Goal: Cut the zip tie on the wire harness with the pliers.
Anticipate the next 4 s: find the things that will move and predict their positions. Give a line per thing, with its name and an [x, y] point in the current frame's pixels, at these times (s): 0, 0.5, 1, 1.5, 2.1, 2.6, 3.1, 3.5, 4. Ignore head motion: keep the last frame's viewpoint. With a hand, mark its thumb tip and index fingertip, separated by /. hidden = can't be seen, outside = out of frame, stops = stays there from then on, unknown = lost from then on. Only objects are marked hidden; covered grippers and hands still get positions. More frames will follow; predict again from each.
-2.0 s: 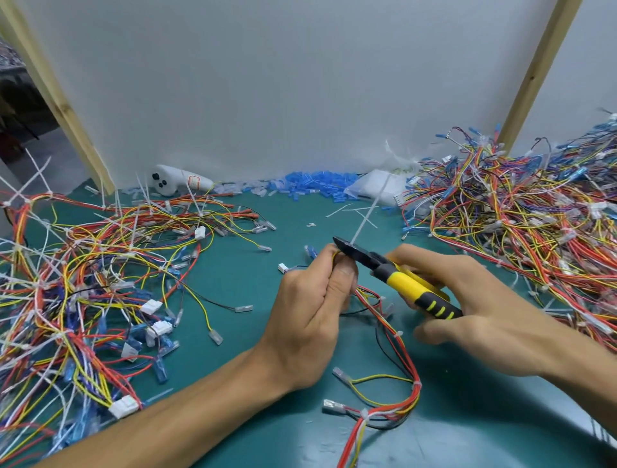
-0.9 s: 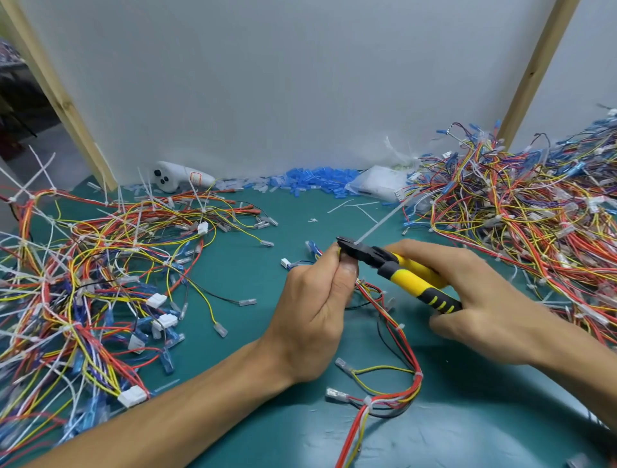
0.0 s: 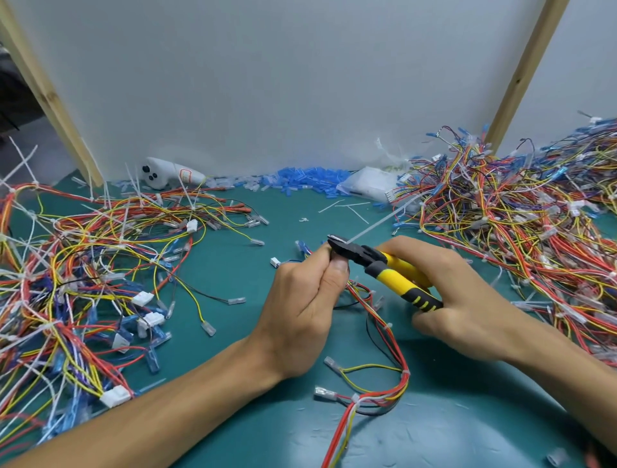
left hand: [342, 252]/[334, 285] [328, 238]/[351, 277] [337, 250]/[351, 264] [333, 245]/[349, 271] [335, 248]/[335, 257] [338, 250]/[337, 253] [330, 248]/[340, 265] [320, 242]/[331, 267] [330, 249]/[333, 280]
right hand: [417, 316]/[380, 278] [426, 305]/[397, 280] [419, 307]/[378, 266] [423, 305]/[390, 281] [419, 304]/[395, 280] [420, 305]/[394, 277] [416, 309]/[378, 276] [427, 304]/[384, 273] [426, 310]/[404, 290]

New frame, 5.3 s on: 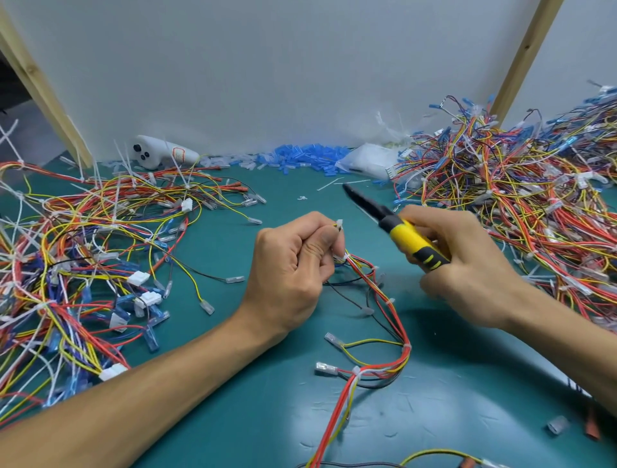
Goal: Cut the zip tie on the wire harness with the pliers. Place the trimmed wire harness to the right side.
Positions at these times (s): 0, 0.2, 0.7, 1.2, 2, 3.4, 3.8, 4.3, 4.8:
yellow and black cutting pliers: [397, 228] [431, 189] [362, 260] [517, 154] [579, 121] [493, 96] [478, 179] [398, 231] [409, 224]
red and yellow wire harness: [404, 340] [405, 340] [413, 348] [465, 274] [465, 247] outside hidden hidden hidden
left hand: [326, 223]/[336, 253] [328, 219]/[340, 217] [305, 214]/[308, 205] [300, 212]/[311, 222] [431, 341]/[443, 337] outside [421, 296]/[432, 302] [216, 214]/[226, 220] outside
right hand: [429, 281]/[420, 255] [441, 258]/[437, 223] [380, 284]/[391, 274] [451, 202]/[474, 176] [469, 149]/[510, 132] [514, 141]/[523, 136] [492, 215]/[498, 222] [386, 281]/[382, 247] [389, 279]/[396, 260]

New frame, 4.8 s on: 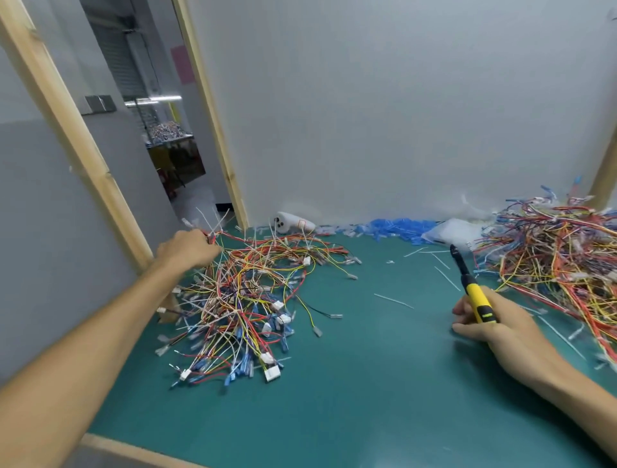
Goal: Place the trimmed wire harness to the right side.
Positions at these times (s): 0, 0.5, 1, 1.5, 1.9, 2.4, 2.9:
red and yellow wire harness with zip tie tails: [227, 246] [225, 214] [241, 170] [292, 286] [298, 286] [286, 274] [329, 229]
left hand: [216, 245]/[201, 258] [222, 197]/[222, 204] [231, 187]/[230, 193] [264, 310]/[289, 313] [325, 311]/[267, 315] [294, 261]/[280, 262] [332, 227]/[338, 227]
right hand: [457, 333]/[460, 316] [458, 330]/[462, 316] [459, 330]/[464, 316] [454, 333]/[460, 320] [458, 337]/[462, 323] [464, 335]/[472, 323] [459, 331]/[469, 321]

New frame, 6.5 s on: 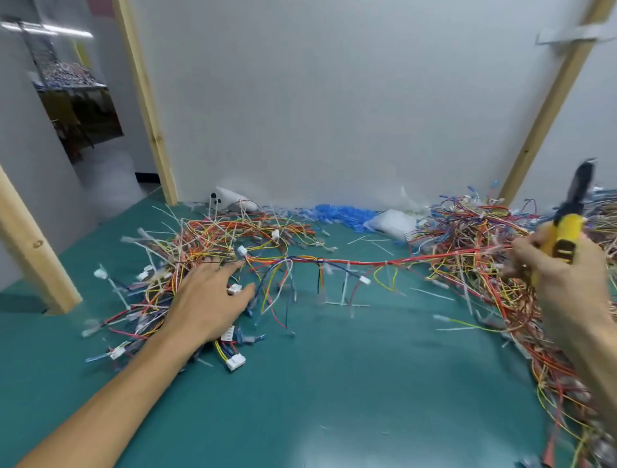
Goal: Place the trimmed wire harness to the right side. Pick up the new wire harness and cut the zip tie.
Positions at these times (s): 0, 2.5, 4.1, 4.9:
yellow and black cutting pliers: [569, 222] hidden [404, 286] [428, 267]
red and yellow wire harness with zip tie tails: [386, 262] hidden [378, 299] [364, 269]

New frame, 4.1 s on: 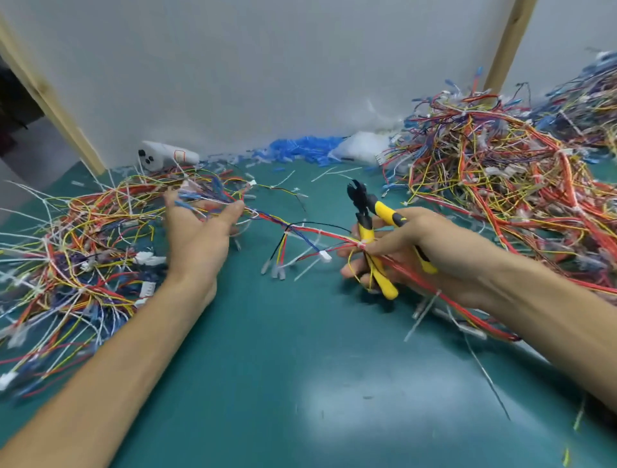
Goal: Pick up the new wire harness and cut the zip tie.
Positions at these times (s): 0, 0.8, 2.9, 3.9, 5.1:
yellow and black cutting pliers: [376, 220] [401, 191] [411, 206] [440, 159] [483, 140]
red and yellow wire harness with zip tie tails: [347, 241] [322, 208] [378, 191] [390, 234] [368, 197]
left hand: [240, 202]/[210, 190] [227, 192]/[231, 199] [407, 293]/[390, 277] [274, 236]/[271, 213] [288, 253]/[270, 257]
right hand: [401, 248]/[391, 234] [387, 219]/[373, 198] [390, 192]/[401, 182] [418, 151]/[398, 157] [438, 157]/[434, 140]

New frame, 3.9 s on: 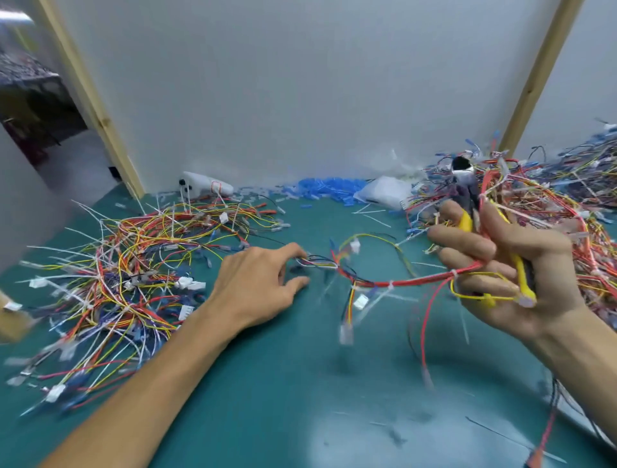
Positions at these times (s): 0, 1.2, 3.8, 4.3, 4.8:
yellow and black cutting pliers: [477, 220] [513, 204] [460, 233] [449, 250] [438, 269]
red and yellow wire harness with zip tie tails: [424, 280] [404, 245] [351, 196] [329, 238] [339, 230]
left hand: [308, 271]/[305, 250] [327, 290]/[307, 292] [307, 239]/[318, 253] [272, 241]/[276, 243] [328, 264]/[324, 275]
right hand: [458, 211]/[439, 215] [470, 215]/[467, 199] [424, 260]/[417, 232] unknown

